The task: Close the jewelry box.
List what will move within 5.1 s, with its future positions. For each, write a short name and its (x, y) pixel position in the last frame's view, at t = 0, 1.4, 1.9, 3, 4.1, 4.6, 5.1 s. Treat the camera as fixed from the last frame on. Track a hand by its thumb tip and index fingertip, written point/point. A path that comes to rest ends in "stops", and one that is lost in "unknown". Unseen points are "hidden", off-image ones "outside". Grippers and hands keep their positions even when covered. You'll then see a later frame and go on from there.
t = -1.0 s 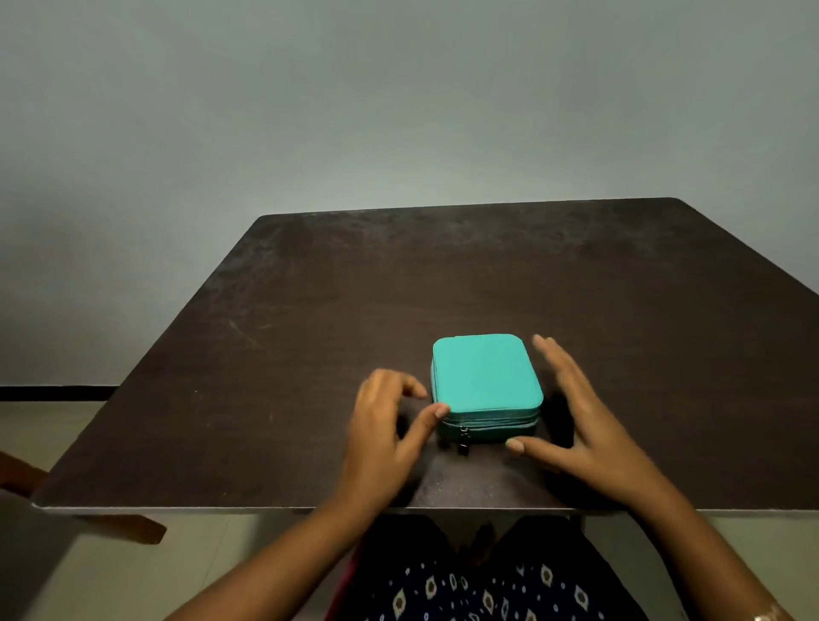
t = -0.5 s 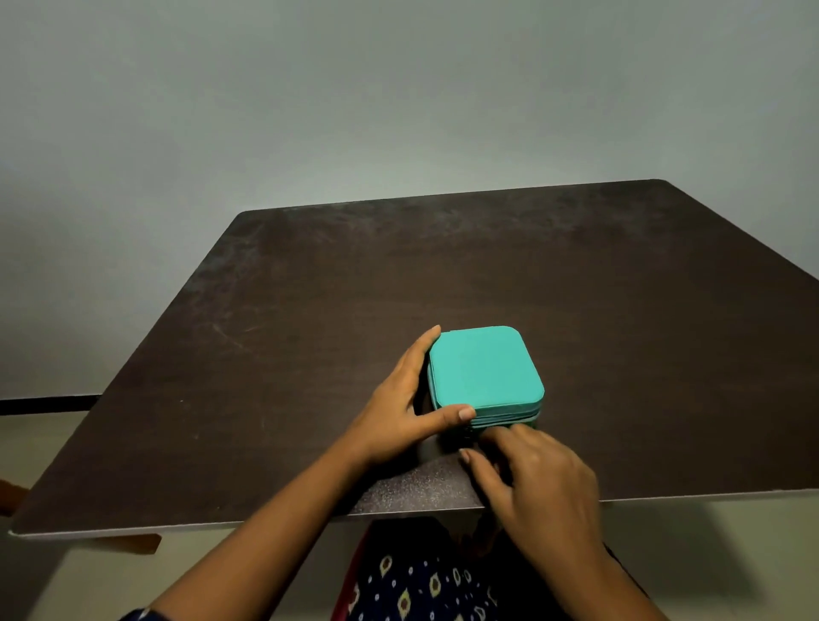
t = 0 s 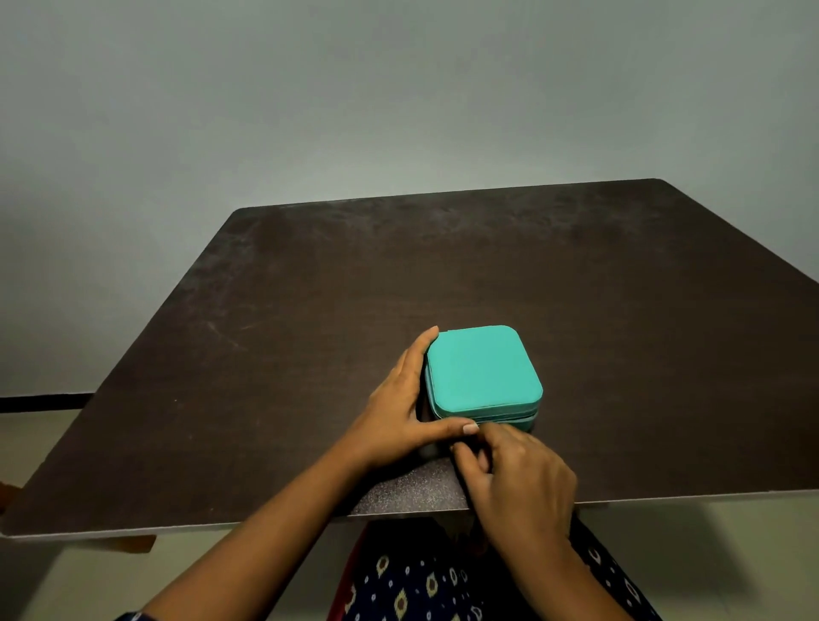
turquoise zippered jewelry box: (484, 376) (484, 378) (482, 381) (484, 382) (465, 266) stops
left hand: (482, 424)/(445, 321) (478, 425)/(444, 324) (479, 427)/(443, 325) (420, 380)/(411, 346) (457, 270)/(439, 248) (460, 271)/(430, 248) (459, 277)/(428, 249)
right hand: (452, 453)/(477, 468) (558, 416)/(566, 430) (547, 360)/(548, 369) (554, 356)/(531, 348) (492, 262)/(485, 246) (466, 277)/(490, 241) (467, 276)/(499, 243)

